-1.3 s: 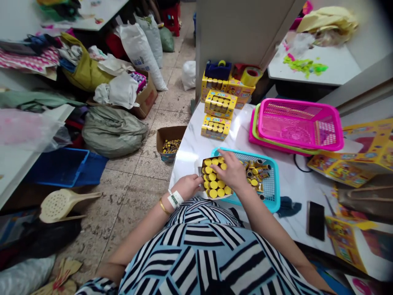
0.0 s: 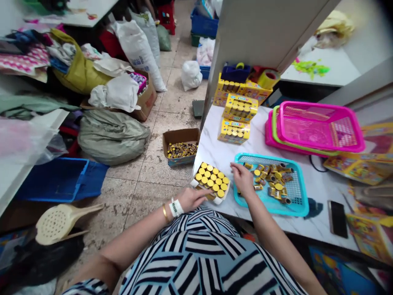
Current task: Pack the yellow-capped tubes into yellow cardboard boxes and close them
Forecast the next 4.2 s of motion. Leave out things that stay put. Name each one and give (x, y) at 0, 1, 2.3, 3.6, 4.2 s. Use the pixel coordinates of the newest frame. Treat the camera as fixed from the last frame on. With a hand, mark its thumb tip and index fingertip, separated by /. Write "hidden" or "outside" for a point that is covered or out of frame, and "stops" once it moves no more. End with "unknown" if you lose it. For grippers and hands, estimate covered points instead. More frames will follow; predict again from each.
left hand: (204, 194)/(208, 186) (191, 167)/(193, 165) (189, 192)/(196, 179) (209, 179)/(210, 167) (209, 173)/(213, 170)

